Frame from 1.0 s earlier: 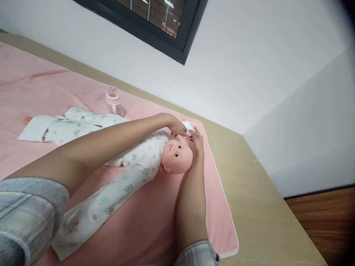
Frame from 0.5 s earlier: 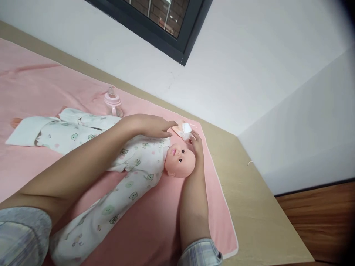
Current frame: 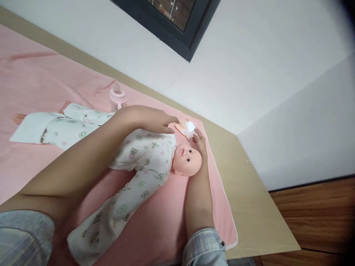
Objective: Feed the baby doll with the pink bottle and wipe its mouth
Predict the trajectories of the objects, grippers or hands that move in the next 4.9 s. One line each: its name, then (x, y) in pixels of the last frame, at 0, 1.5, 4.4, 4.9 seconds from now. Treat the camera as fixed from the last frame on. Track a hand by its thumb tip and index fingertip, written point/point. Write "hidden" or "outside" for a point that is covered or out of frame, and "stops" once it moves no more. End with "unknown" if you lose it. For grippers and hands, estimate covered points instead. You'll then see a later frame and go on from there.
folded white tissue: (190, 127) (175, 150) (184, 145) (180, 148)
left hand: (171, 132)/(176, 125) (179, 150)/(178, 149) (183, 146)/(188, 146) (181, 151)/(183, 150)
right hand: (194, 135)/(194, 128) (189, 137)/(185, 137) (188, 136)/(187, 136) unknown

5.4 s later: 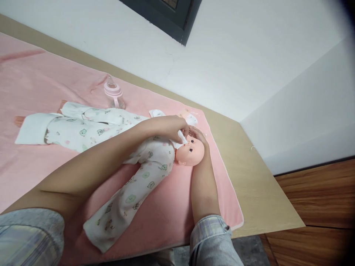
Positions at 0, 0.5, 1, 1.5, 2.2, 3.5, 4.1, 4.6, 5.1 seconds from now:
folded white tissue: (181, 139) (181, 135) (183, 134) (186, 136) (186, 135) (194, 103) (194, 116) stops
left hand: (180, 141)/(184, 142) (179, 137)/(183, 137) (181, 136)/(187, 135) (185, 139)/(190, 139) (184, 137)/(190, 137) (177, 112)/(178, 104) (132, 73)/(129, 70) (112, 70)/(99, 61) unknown
right hand: (188, 126)/(187, 127) (189, 126)/(188, 127) (189, 126)/(187, 127) (188, 126)/(188, 127) (188, 126)/(188, 126) (203, 114)/(200, 109) (202, 122)/(200, 120) (212, 123)/(212, 119) (200, 133)/(204, 129)

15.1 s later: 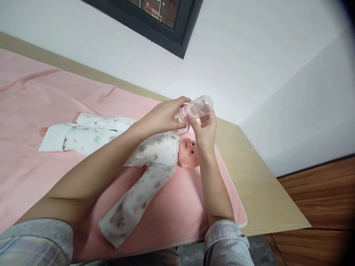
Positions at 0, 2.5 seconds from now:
pink baby bottle: (195, 112) (126, 106)
left hand: (185, 124)/(193, 107) (127, 104)/(115, 79)
right hand: (191, 114)/(201, 97) (203, 134)/(208, 133)

